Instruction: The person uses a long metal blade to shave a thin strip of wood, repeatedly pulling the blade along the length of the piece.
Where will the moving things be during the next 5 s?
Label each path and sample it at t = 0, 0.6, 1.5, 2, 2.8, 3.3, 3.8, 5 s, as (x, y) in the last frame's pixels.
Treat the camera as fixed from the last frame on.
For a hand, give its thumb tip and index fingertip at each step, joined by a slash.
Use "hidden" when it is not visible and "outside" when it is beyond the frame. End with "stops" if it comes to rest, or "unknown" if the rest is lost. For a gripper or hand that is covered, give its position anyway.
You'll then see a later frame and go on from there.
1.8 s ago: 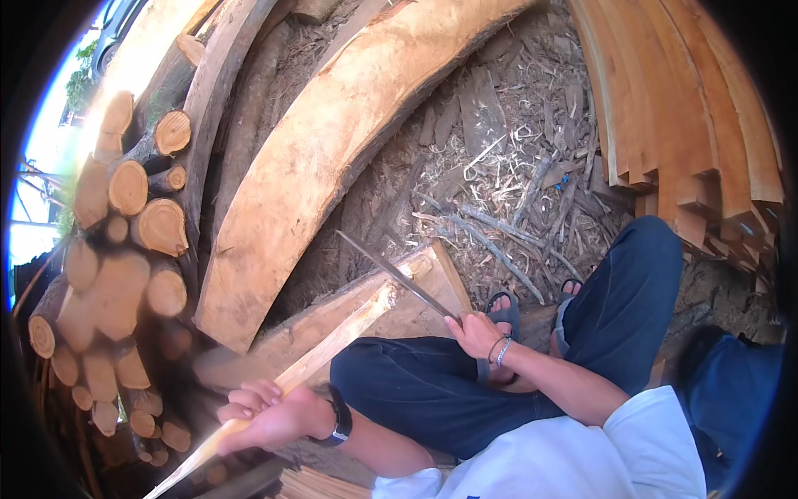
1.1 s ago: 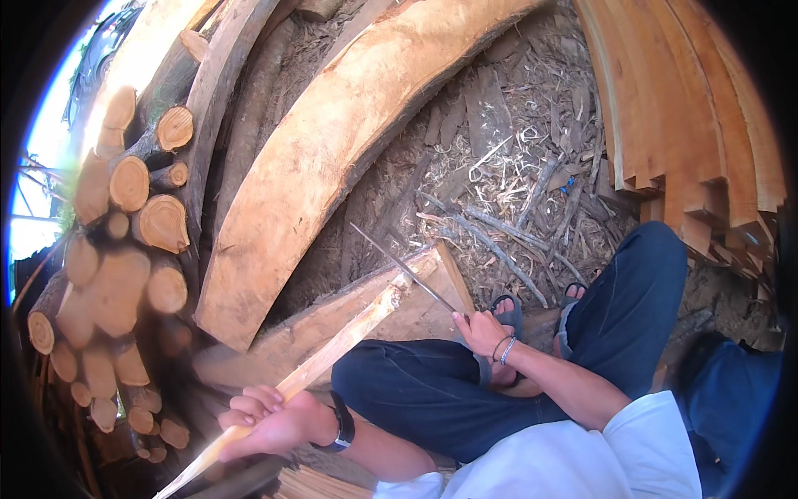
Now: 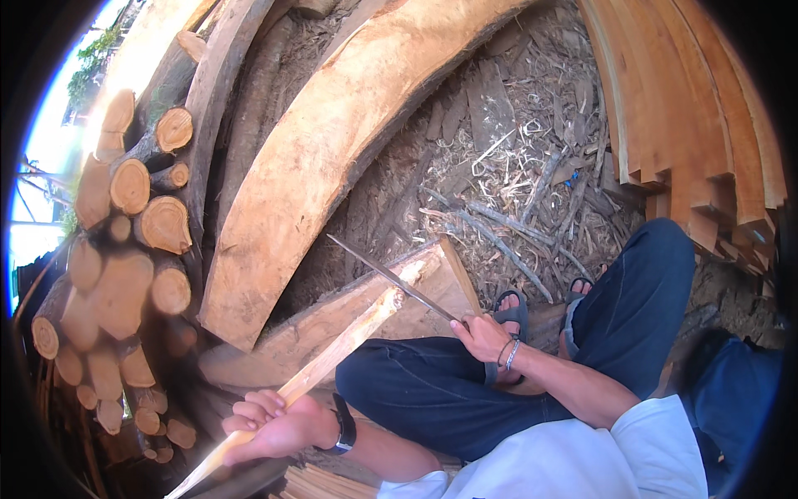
thin pointed strip of wood: (311, 373) (309, 379) (310, 379) (313, 369) (330, 357) (312, 372) (311, 371) (317, 378)

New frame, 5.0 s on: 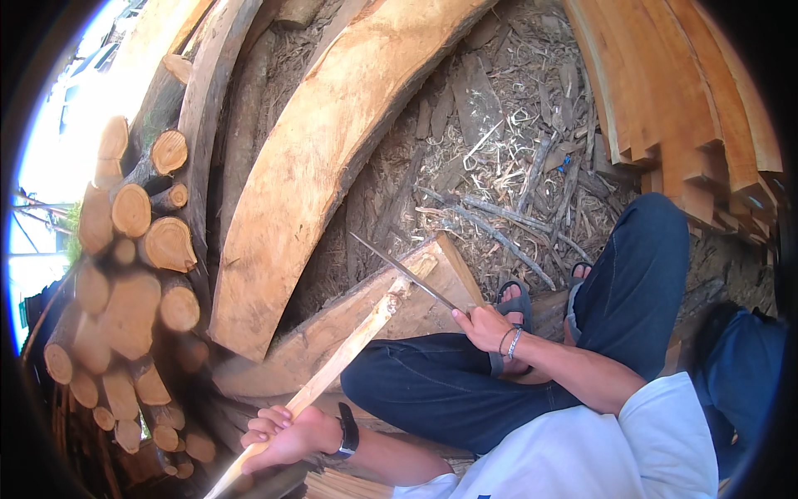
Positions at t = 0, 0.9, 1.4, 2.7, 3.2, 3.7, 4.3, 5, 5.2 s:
long metal machete blade: (409, 276) (400, 287) (402, 283) (398, 288) (395, 290) (400, 285) stops
left hand: (239, 471)/(263, 436) (241, 470)/(266, 437) (255, 486)/(280, 452) (264, 425)/(297, 426) stops

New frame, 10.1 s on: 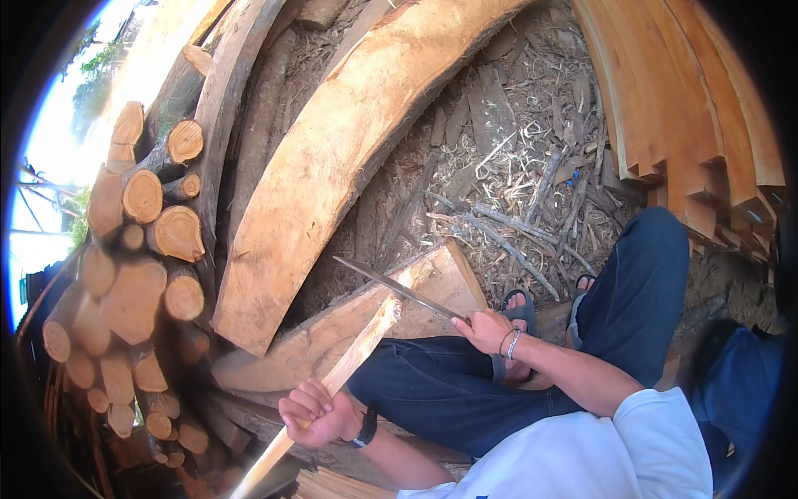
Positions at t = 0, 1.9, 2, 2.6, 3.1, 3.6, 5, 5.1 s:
long metal machete blade: (405, 292) (417, 285) (403, 293) (406, 293) (402, 294) (430, 250) (493, 246) (496, 244)
thin pointed strip of wood: (337, 377) (343, 378) (342, 378) (341, 380) (338, 379) (263, 377) (226, 334) (228, 339)
left hand: (279, 415)/(308, 419) (296, 425)/(315, 426) unknown
right hand: (453, 320)/(475, 334) (457, 315)/(480, 333) (452, 320)/(475, 334) (456, 316)/(480, 331) (458, 316)/(479, 326) (477, 291)/(494, 292) (557, 241)/(559, 229) (554, 241)/(559, 225)

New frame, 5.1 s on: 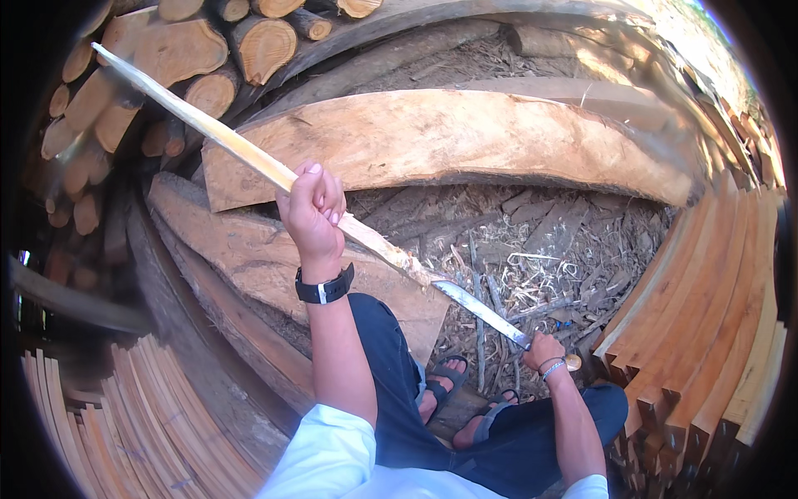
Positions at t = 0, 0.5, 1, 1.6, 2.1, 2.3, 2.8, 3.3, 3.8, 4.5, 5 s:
long metal machete blade: (487, 316) (487, 316) (481, 307) (487, 302) (395, 297) (386, 297) (401, 293) (387, 290) (386, 289) (379, 289) (387, 288)
thin pointed strip of wood: (284, 178) (292, 180) (286, 172) (286, 193) (256, 260) (258, 270) (265, 285) stops
left hand: (311, 163)/(311, 199) (322, 169)/(320, 203) (299, 139)/(305, 178) (307, 174)/(313, 206) (219, 231)/(234, 257) (215, 245)/(230, 270) (218, 260)/(238, 288) (219, 257)/(237, 287) stops
right hand: (528, 351)/(538, 344) (525, 350)/(535, 343) (510, 344)/(523, 341) (489, 338)/(493, 346) (421, 351)/(422, 371) (416, 352)/(421, 368) (421, 345)/(422, 361) (415, 344)/(415, 355) (409, 344)/(409, 357) stops

